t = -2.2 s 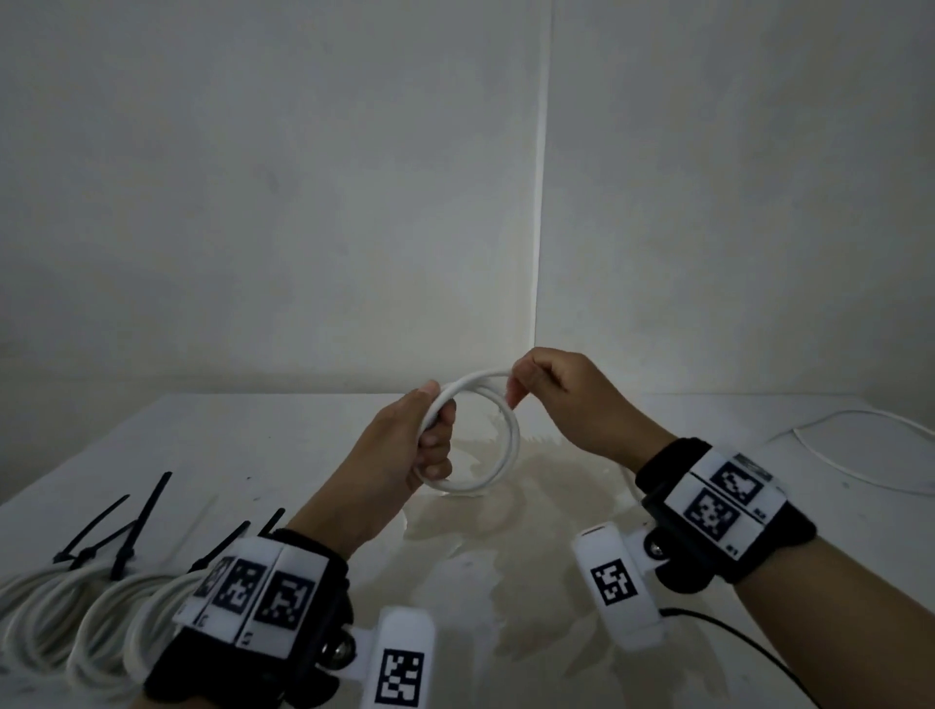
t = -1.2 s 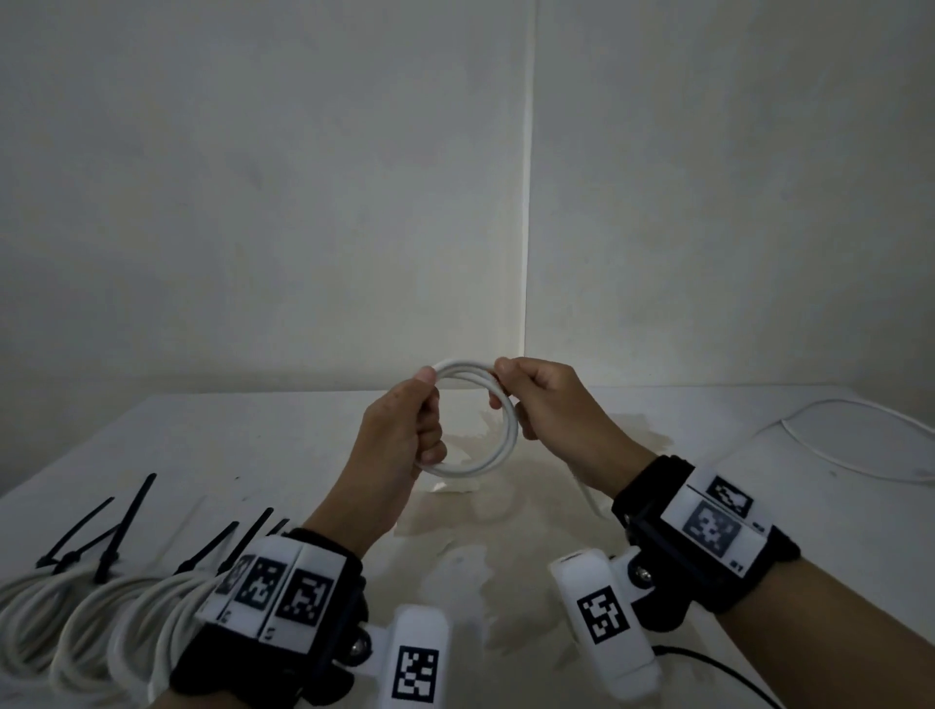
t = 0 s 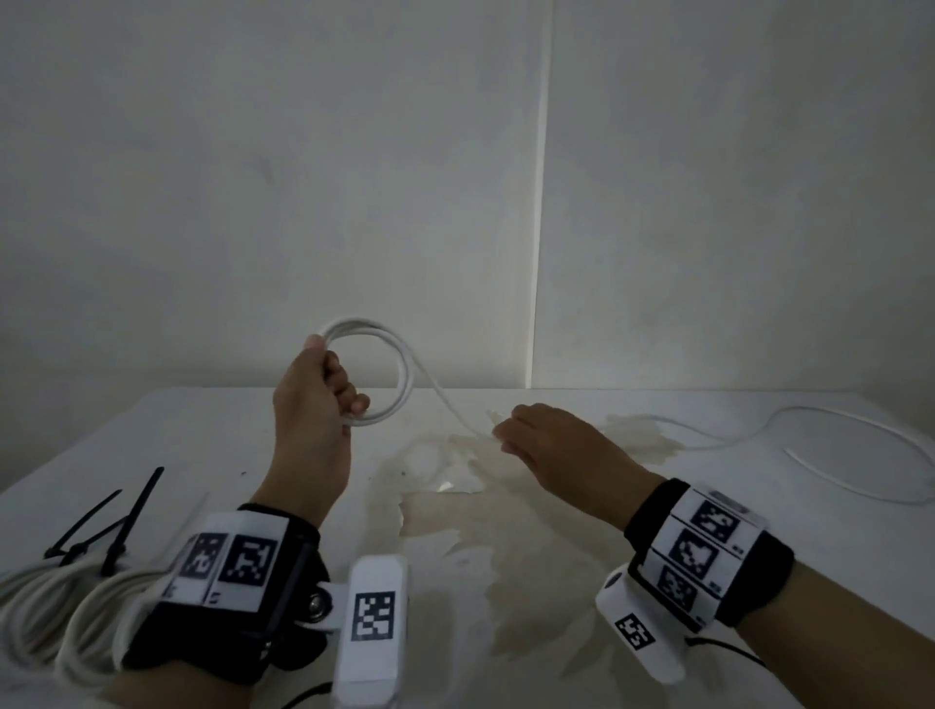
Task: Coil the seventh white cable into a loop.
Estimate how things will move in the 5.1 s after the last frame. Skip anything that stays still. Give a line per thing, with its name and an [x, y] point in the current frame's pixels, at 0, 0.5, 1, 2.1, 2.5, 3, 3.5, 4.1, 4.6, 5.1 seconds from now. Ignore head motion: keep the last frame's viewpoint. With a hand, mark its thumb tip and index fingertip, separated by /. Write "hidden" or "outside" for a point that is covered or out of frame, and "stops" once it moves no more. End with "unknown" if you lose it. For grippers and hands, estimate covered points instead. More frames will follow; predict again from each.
white cable: [371, 371] [425, 395] [480, 455] [486, 422] [479, 426] [359, 378] [391, 383] [485, 461] [490, 465] [446, 411]
left hand: [314, 335]/[330, 362] [387, 367]/[405, 404] [450, 401]/[459, 439] [440, 367]/[457, 410] [434, 368]/[429, 410] [294, 337]/[303, 377] [358, 351]/[378, 388] [462, 392]/[457, 434] [479, 416]/[475, 440] [408, 370]/[405, 409]
right hand: [510, 444]/[508, 447] [430, 453]/[433, 463] [456, 406]/[469, 401] [498, 358]/[510, 399] [510, 369]/[484, 388] [541, 418]/[517, 402] [475, 452]/[459, 455] [459, 396]/[470, 398] [473, 384]/[463, 399] [502, 370]/[474, 400]

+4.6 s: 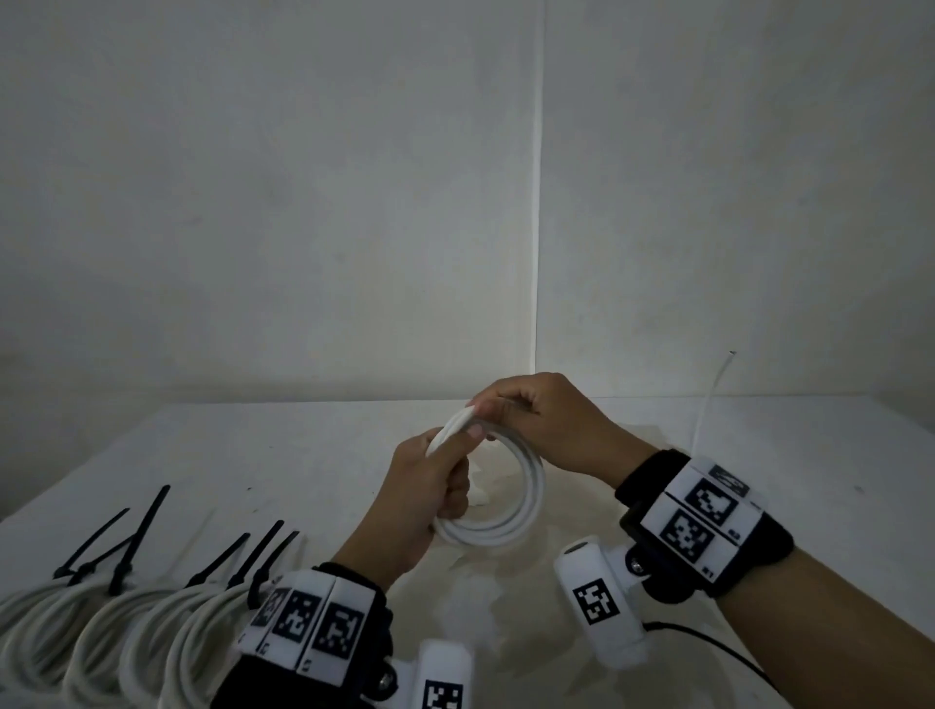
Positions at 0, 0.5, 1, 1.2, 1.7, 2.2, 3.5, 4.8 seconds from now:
white cable: [489, 479] [445, 426] [462, 417] [467, 420] [394, 410] [394, 415] [509, 464] [533, 458]
left hand: [478, 430]/[473, 455] [406, 385]/[403, 425] [414, 372]/[427, 417] [421, 370]/[433, 417] [340, 370]/[351, 416] [357, 374]/[369, 412] [489, 418]/[474, 448] [502, 375]/[513, 428]
right hand: [470, 399]/[462, 413] [499, 383]/[473, 414] [499, 381]/[488, 404] [503, 384]/[494, 408] [513, 443]/[507, 381] [466, 489]/[455, 494] [525, 378]/[517, 427] [533, 371]/[526, 410]

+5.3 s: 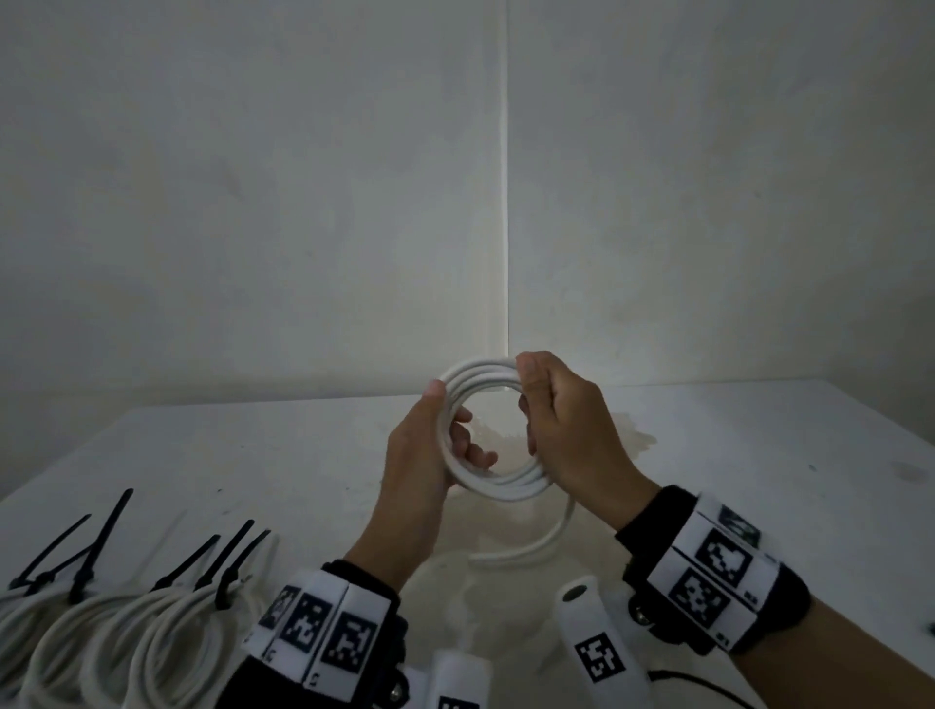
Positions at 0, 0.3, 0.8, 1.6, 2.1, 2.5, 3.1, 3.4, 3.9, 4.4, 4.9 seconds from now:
white cable: [497, 428] [505, 457] [498, 460] [512, 469] [498, 445] [506, 463] [503, 458] [494, 446] [493, 452] [466, 434] [470, 441]
left hand: [434, 382]/[476, 423] [464, 366]/[480, 438] [444, 394]/[488, 444] [464, 376]/[490, 447] [437, 392]/[474, 433] [465, 381]/[488, 447] [438, 393]/[452, 443] [422, 379]/[439, 429] [422, 391]/[441, 432] [391, 380]/[421, 418] [401, 390]/[427, 428]
right hand: [521, 353]/[508, 386] [487, 369]/[481, 399] [486, 364]/[511, 412] [479, 375]/[489, 406] [523, 352]/[520, 393] [500, 384]/[499, 401] [533, 382]/[531, 390] [525, 383]/[502, 439] [493, 437]/[483, 422] [486, 459]/[513, 430] [487, 454]/[504, 439]

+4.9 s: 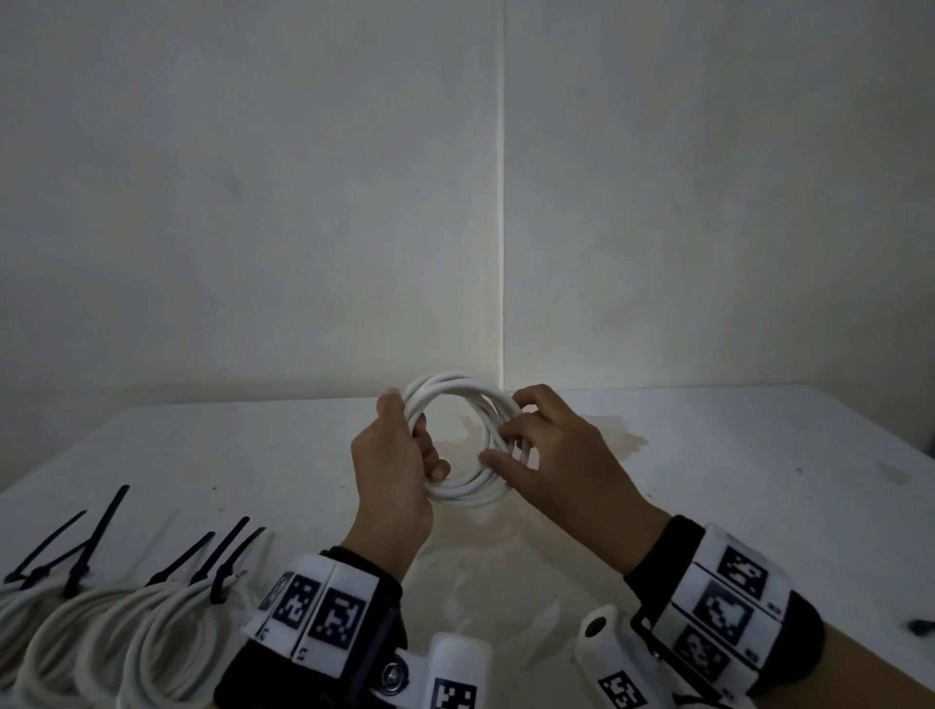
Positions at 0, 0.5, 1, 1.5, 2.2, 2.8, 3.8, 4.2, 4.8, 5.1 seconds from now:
white cable: [463, 439] [449, 449] [448, 450] [504, 462] [504, 455] [488, 458] [479, 470] [485, 463] [513, 472] [533, 502]
left hand: [396, 388]/[421, 425] [417, 385]/[403, 444] [403, 384]/[396, 441] [452, 407]/[474, 428] [454, 400]/[477, 442] [436, 395]/[456, 424] [460, 427]/[458, 452] [463, 425]/[461, 446] [514, 421]/[510, 428] [540, 414]/[516, 476]
right hand: [479, 452]/[496, 437] [496, 445]/[503, 454] [520, 457]/[528, 468] [506, 412]/[490, 394] [562, 372]/[509, 405] [528, 429]/[541, 418] [571, 397]/[583, 406] [538, 420]/[526, 421] [517, 403]/[519, 431] [522, 426]/[512, 433]

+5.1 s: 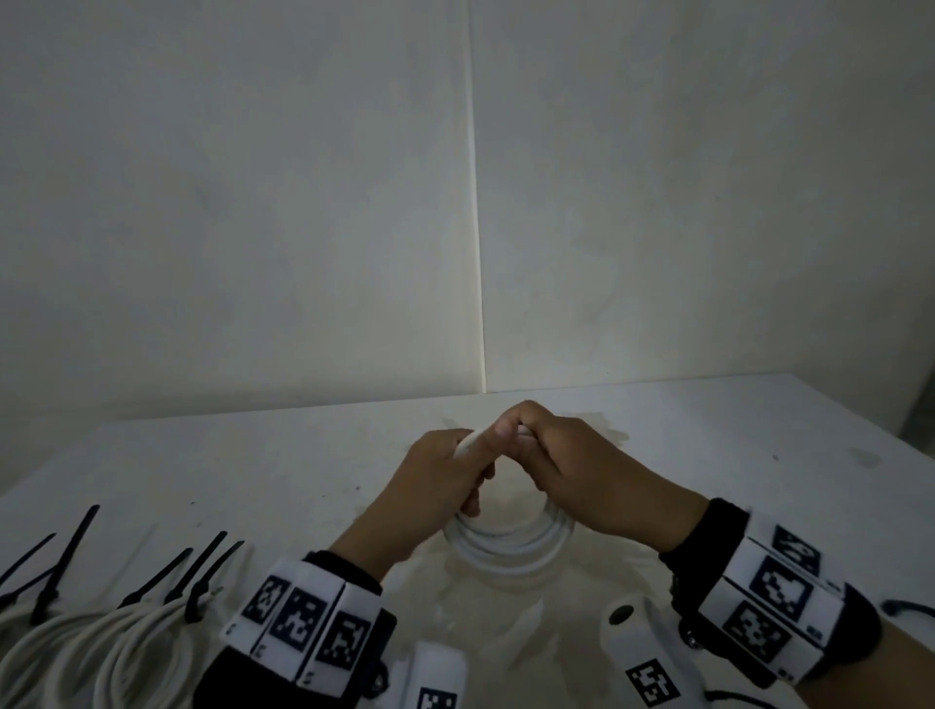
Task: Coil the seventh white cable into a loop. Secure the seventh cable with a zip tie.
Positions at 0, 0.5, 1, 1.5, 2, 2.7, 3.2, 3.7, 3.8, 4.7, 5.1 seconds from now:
white cable: [507, 503] [578, 480] [690, 521] [724, 538] [644, 508] [545, 499] [534, 502] [520, 520] [518, 520] [507, 528] [505, 540]
black zip tie: [915, 610] [915, 610] outside outside [814, 526] [574, 493] [541, 468] [523, 472] [518, 473] [497, 478] [488, 473]
left hand: [510, 414]/[490, 478] [559, 396]/[562, 453] [669, 433]/[656, 484] [699, 452]/[696, 494] [612, 432]/[605, 484] [518, 427]/[531, 426] [493, 413]/[520, 441] [487, 428]/[514, 459] [483, 430]/[511, 461] [476, 440]/[501, 476] [478, 453]/[501, 486]
right hand: [493, 428]/[486, 435] [577, 414]/[557, 406] [739, 446]/[703, 419] outside [761, 500]/[761, 503] [552, 477]/[584, 479] [535, 500]/[522, 492] [521, 464]/[531, 510] [517, 465]/[527, 511] [498, 470]/[522, 511] [488, 460]/[505, 505]

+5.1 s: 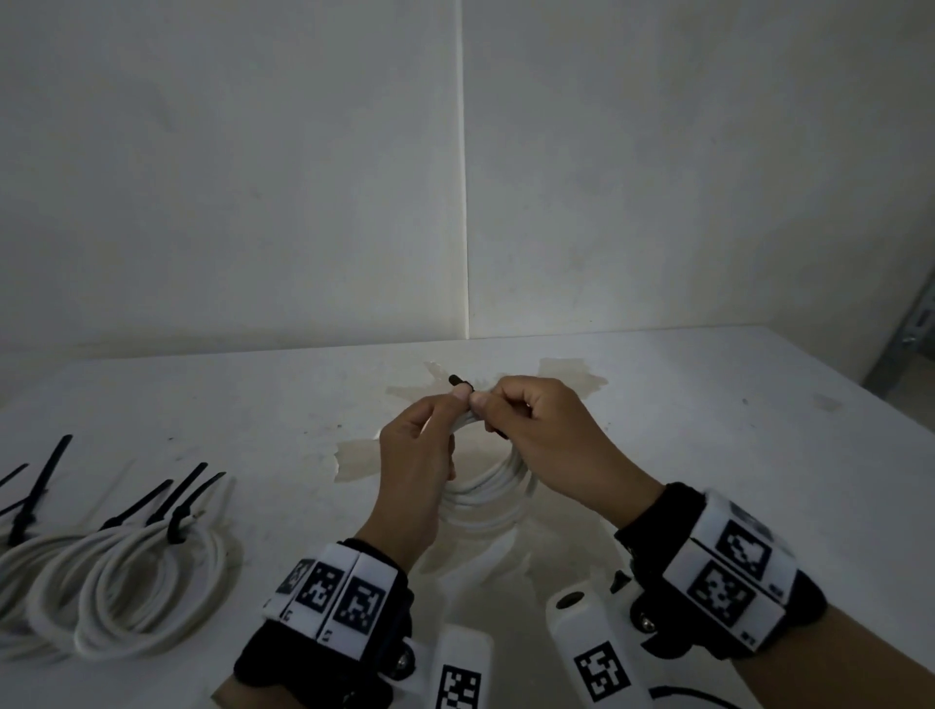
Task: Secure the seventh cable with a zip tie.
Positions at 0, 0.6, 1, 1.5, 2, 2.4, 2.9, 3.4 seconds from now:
white cable: [484, 465] [479, 461] [486, 461] [494, 468] [491, 465] [435, 440] [339, 476] [273, 523]
black zip tie: [467, 390] [488, 429] [476, 427] [487, 393] [497, 352] [430, 353] [338, 403] [273, 456]
left hand: [459, 384]/[482, 415] [468, 396]/[486, 406] [476, 385]/[505, 411] [483, 371]/[489, 422] [492, 365]/[504, 400] [353, 339]/[416, 378] [242, 401]/[317, 447] [201, 507]/[232, 479]
right hand: [469, 389]/[484, 430] [470, 379]/[460, 393] [473, 364]/[474, 383] [474, 358]/[480, 368] [493, 301]/[501, 316] [455, 339]/[442, 384] [361, 421]/[341, 407] [302, 463]/[297, 427]

